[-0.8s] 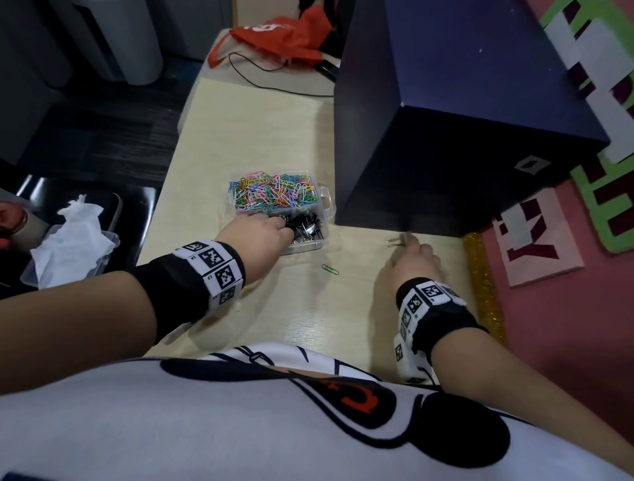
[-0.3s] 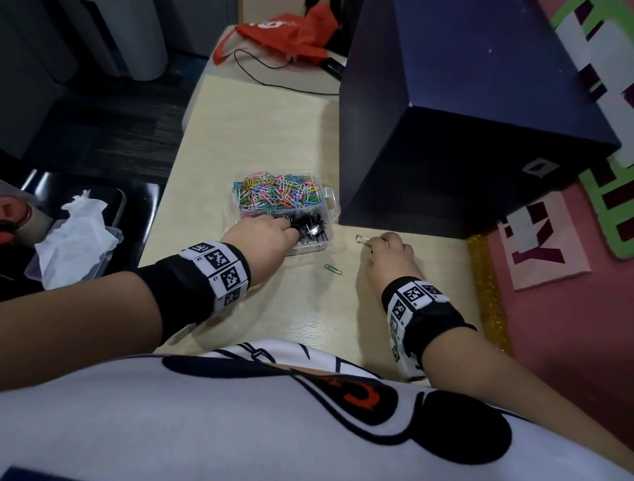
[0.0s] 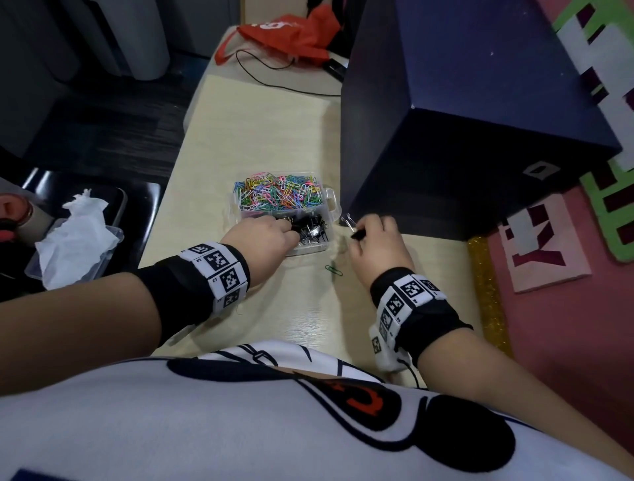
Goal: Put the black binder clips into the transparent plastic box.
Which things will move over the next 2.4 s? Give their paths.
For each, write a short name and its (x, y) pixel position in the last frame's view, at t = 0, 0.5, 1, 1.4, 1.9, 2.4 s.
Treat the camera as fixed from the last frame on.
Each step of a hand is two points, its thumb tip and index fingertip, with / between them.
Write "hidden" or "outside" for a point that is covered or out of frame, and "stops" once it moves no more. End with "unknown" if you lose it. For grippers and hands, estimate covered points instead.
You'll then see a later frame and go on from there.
transparent plastic box of clips: (283, 213) (283, 213) (286, 215) (299, 251) (343, 281) (350, 284)
black binder clip: (356, 231) (331, 263) hidden hidden hidden hidden
left hand: (277, 248)/(284, 244) (278, 248)/(285, 242) (256, 197)/(250, 167) (272, 217)/(256, 216) (308, 271)/(290, 283) (313, 275)/(295, 292)
right hand: (355, 238)/(359, 227) (337, 269)/(332, 260) (347, 284)/(348, 284) (354, 290)/(359, 287) (390, 263)/(393, 264) (393, 273)/(400, 268)

